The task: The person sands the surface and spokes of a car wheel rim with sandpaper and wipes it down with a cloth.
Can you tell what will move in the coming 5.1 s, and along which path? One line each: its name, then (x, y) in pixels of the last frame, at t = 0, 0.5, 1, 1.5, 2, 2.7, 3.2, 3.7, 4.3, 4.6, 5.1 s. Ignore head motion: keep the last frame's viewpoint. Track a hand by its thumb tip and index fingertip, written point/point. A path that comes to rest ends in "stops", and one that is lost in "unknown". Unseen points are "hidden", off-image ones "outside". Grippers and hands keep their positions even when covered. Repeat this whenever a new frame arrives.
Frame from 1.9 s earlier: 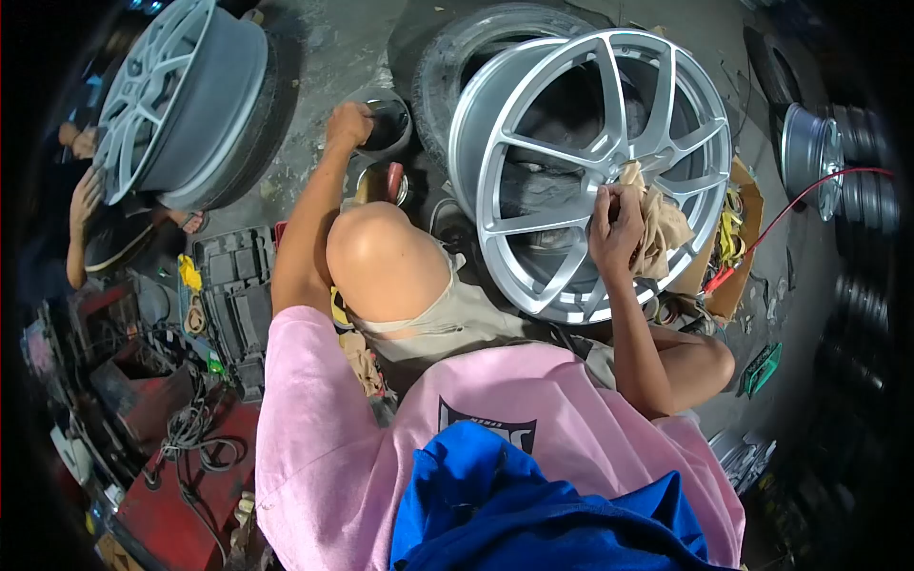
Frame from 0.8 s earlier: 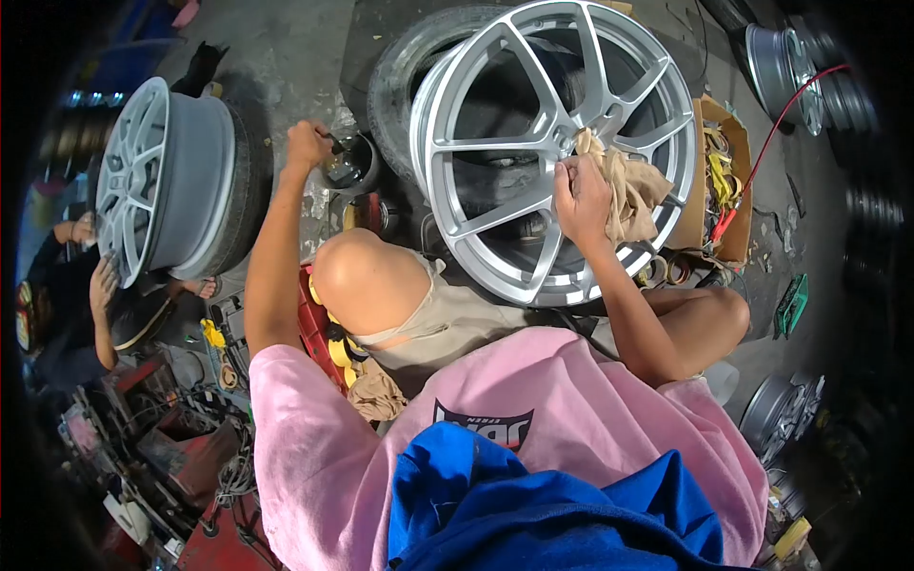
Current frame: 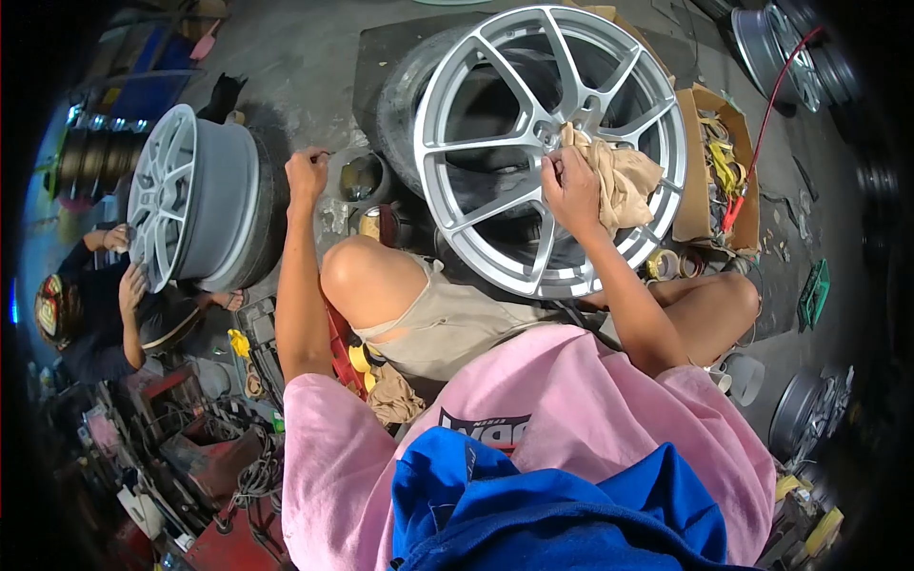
silver alloy wheel rim: (563, 144) (582, 151) (600, 161) (585, 154) (589, 157) (589, 157) (570, 151) stops
beige cloth: (618, 180) (619, 187) (647, 196) (626, 180) (666, 214) (551, 81) (503, 60) stops
small dark sandpaper piece: (323, 154) (306, 142) (704, 178) (708, 218) (699, 195) (676, 143) (626, 69) (604, 91) hidden hidden hidden
left hand: (325, 154)/(323, 149) (296, 162)/(297, 155) (635, 203)/(633, 170) (631, 188)/(613, 164) (686, 207)/(661, 184) outside/(487, 6) (497, 18)/(459, 18) stops
right hand: (546, 162)/(553, 164) (472, 201)/(476, 169) (712, 183)/(704, 178) (707, 213)/(705, 216) (696, 203)/(667, 180) (698, 139)/(681, 134) (626, 88)/(617, 74) (619, 90)/(610, 86) (623, 79)/(619, 74) (627, 76)/(624, 71) (632, 72)/(624, 68)

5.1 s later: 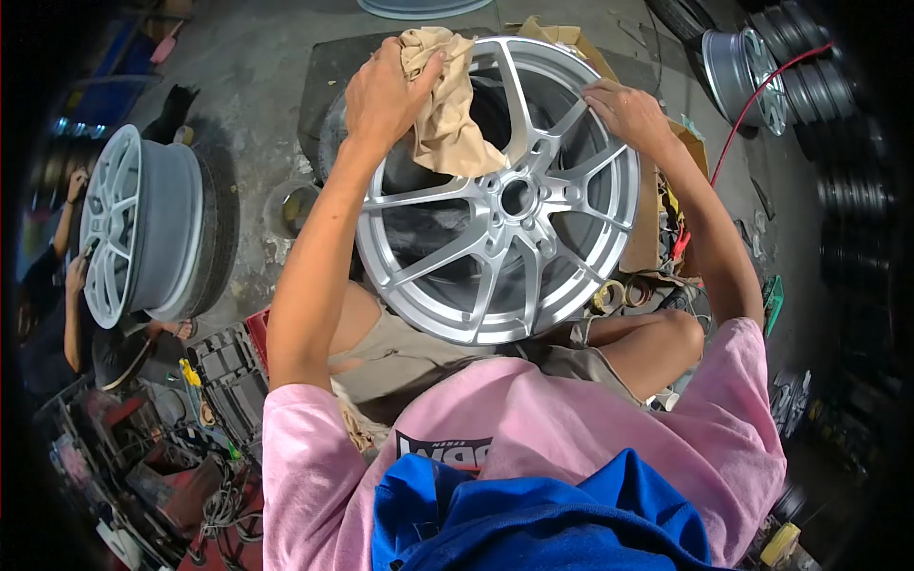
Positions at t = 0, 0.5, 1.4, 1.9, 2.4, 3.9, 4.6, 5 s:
small dark sandpaper piece: hidden (551, 139) hidden hidden (505, 58) hidden hidden hidden
left hand: (443, 58)/(401, 58) (448, 56)/(406, 52) (452, 57)/(420, 49) (439, 53)/(420, 49) (437, 51)/(413, 47) (428, 70)/(399, 53) (444, 76)/(398, 50) (442, 78)/(398, 51)
right hand: (589, 114)/(581, 107) (559, 134)/(554, 135) (534, 84)/(519, 99) (522, 66)/(512, 80) (507, 83)/(510, 61) (583, 183)/(577, 180) (554, 177)/(552, 175) (556, 182)/(554, 178)

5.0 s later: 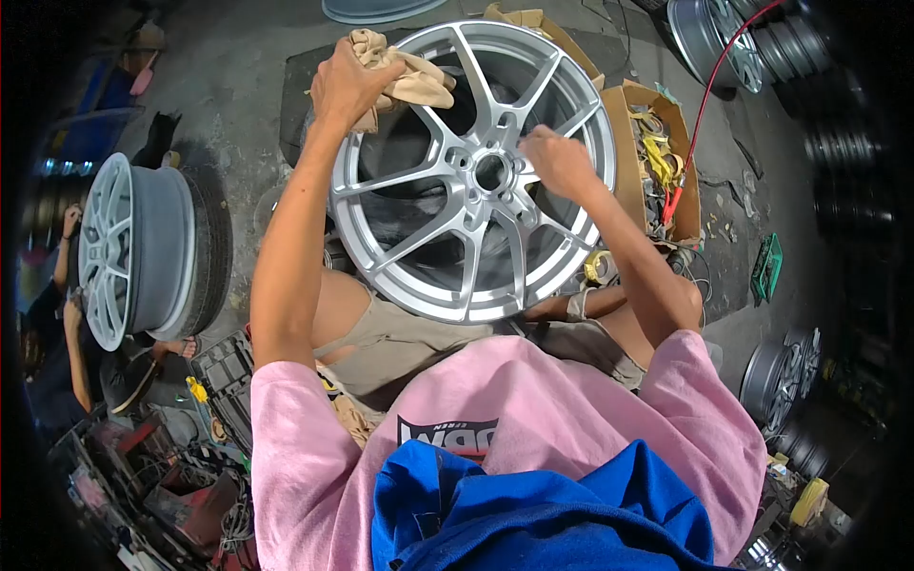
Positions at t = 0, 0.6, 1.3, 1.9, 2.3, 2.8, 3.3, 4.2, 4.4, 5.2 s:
beige cloth: (401, 79) (404, 78) (403, 79) (404, 80) (410, 78) (404, 80) (403, 80) (486, 68) (507, 66) (525, 148)
small dark sandpaper piece: hidden (522, 144) (530, 130) (537, 118) (547, 108) (549, 92) (549, 76) (555, 132) (582, 173) (621, 195)
left hand: (401, 66)/(359, 48) (404, 64)/(360, 45) (404, 62)/(367, 44) (404, 62)/(369, 45) (408, 63)/(372, 47) (402, 62)/(368, 47) (401, 60)/(365, 47) (527, 106)/(540, 77) (558, 91)/(567, 66) (539, 176)/(548, 152)
right hand: (528, 153)/(526, 150) (523, 151)/(524, 152) (536, 123)/(515, 128) (537, 118)/(528, 114) (544, 116)/(546, 105) (539, 113)/(547, 94) (545, 102)/(547, 83) (560, 170)/(560, 152) (583, 191)/(584, 175) (630, 198)/(621, 191)

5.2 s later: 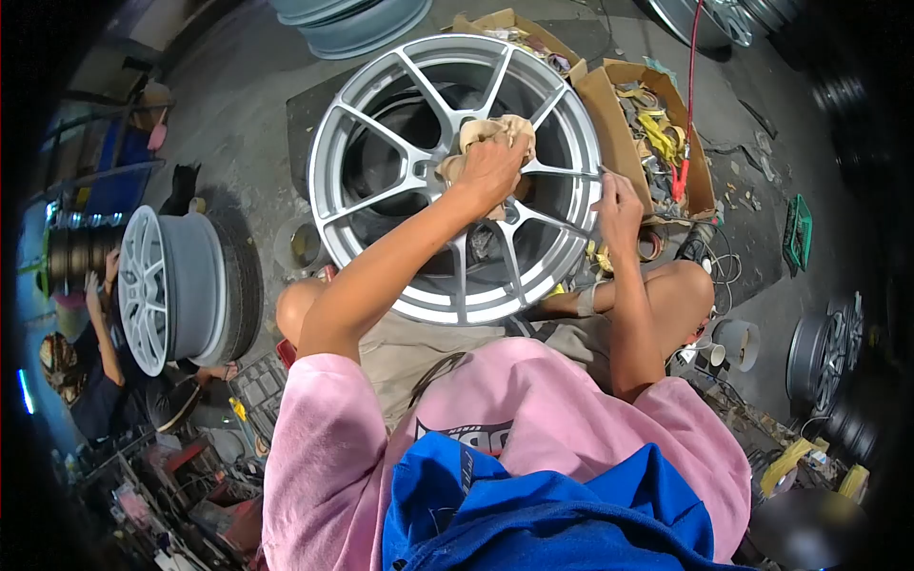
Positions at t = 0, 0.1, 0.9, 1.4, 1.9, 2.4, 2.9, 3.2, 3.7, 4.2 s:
silver alloy wheel rim: (468, 174) (470, 174) (480, 171) (478, 176) (462, 189) (427, 195) (448, 192) (446, 190) (426, 197) (434, 196)
beige cloth: (491, 147) (473, 156) (388, 150) (401, 156) (407, 239) (389, 147) (425, 257) (383, 232) (378, 230) (381, 224)
small dark sandpaper piece: (601, 174) (602, 179) hidden hidden hidden (478, 73) (485, 69) (483, 70) hidden hidden
left hand: (511, 171)/(514, 146) (491, 186)/(499, 159) (407, 130)/(394, 102) (424, 137)/(400, 131) (401, 230)/(378, 221) (395, 153)/(382, 129) (457, 269)/(446, 246) (418, 212)/(412, 199) (386, 180)/(391, 175) (368, 168)/(376, 158)
right hand: (609, 176)/(602, 171) (607, 183)/(602, 179) (601, 204)/(598, 213) (590, 221)/(582, 237) (565, 102)/(576, 107) (484, 81)/(481, 70) (486, 86)/(490, 81) (479, 87)/(479, 80) (460, 120)/(459, 111) (480, 103)/(472, 92)

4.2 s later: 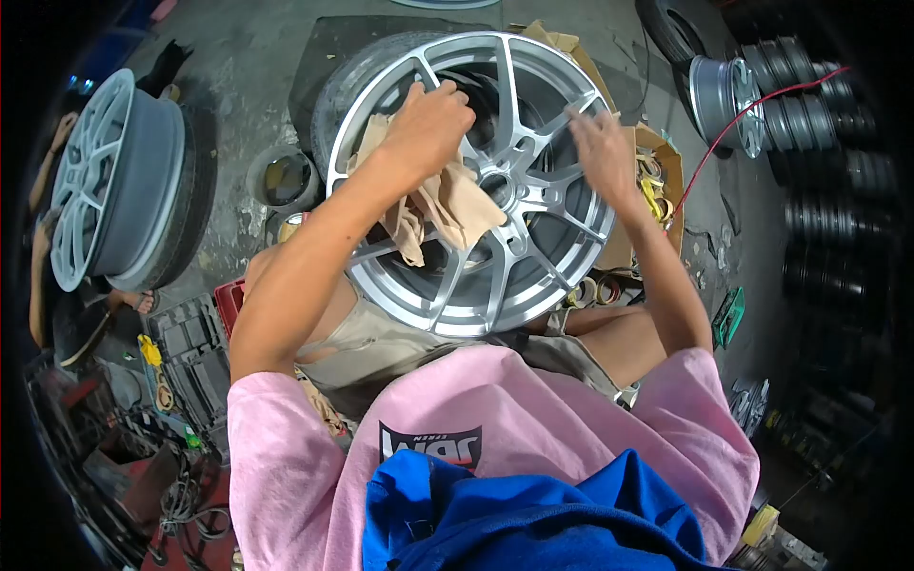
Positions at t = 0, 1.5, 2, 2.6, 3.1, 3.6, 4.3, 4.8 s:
silver alloy wheel rim: (494, 191) (506, 191) (503, 188) (501, 190) (504, 191) (507, 191) (514, 190) (504, 192)
beige cloth: (431, 197) (431, 138) (433, 136) (432, 137) (433, 137) (433, 135) (506, 97) (505, 105)
small dark sandpaper piece: hidden hidden hidden hidden (525, 59) (517, 77) hidden hidden
left hand: (447, 132)/(458, 125) (455, 68)/(401, 60) (456, 66)/(402, 57) (453, 66)/(403, 59) (454, 65)/(402, 58) (444, 75)/(396, 61) (559, 142)/(553, 107) (529, 154)/(534, 133)
right hand: (574, 127)/(569, 113) (543, 135)/(543, 138) (530, 125)/(526, 122) (515, 63)/(506, 67) (519, 80)/(526, 64) (516, 107)/(517, 86) (576, 136)/(574, 123) (602, 172)/(596, 164)

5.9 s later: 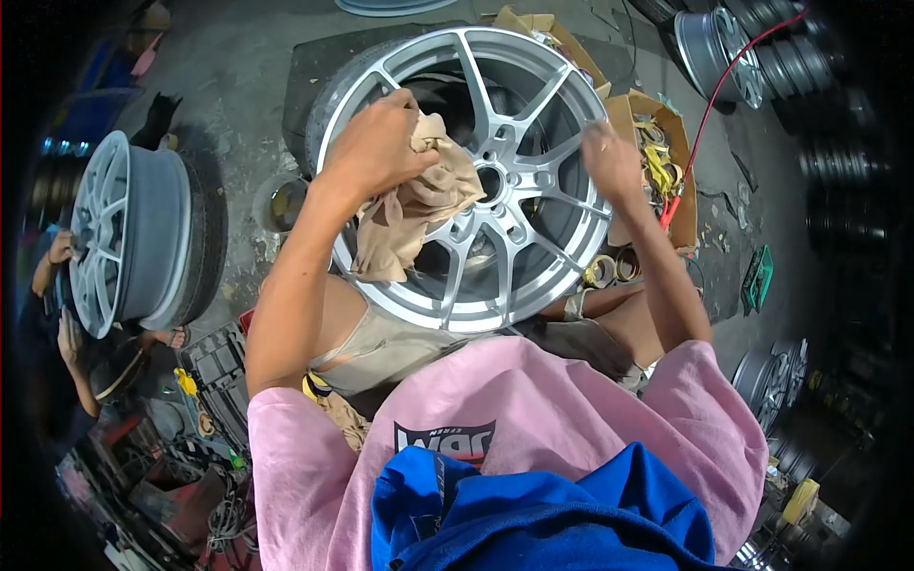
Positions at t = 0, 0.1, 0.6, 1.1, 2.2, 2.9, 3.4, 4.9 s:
silver alloy wheel rim: (486, 181) (484, 180) (486, 183) (486, 185) (490, 185) (505, 184) (505, 184) (515, 190)
beige cloth: (420, 197) (418, 198) (421, 207) (419, 212) (436, 208) (464, 170) (467, 170) (529, 80)
small dark sandpaper piece: hidden hidden hidden hidden (525, 160) (531, 142) (535, 129) (546, 182)
left hand: (430, 148)/(410, 129) (431, 156)/(407, 138) (453, 224)/(429, 198) (444, 215)/(424, 194) (446, 218)/(424, 196) (468, 133)/(452, 114) (473, 131)/(453, 113) (583, 95)/(565, 81)
right hand: (589, 136)/(588, 131) (551, 169)/(544, 161) (519, 158)/(517, 156) (530, 163)/(524, 161) (534, 164)/(517, 160) (542, 125)/(519, 131) (530, 141)/(541, 122) (547, 187)/(534, 190)

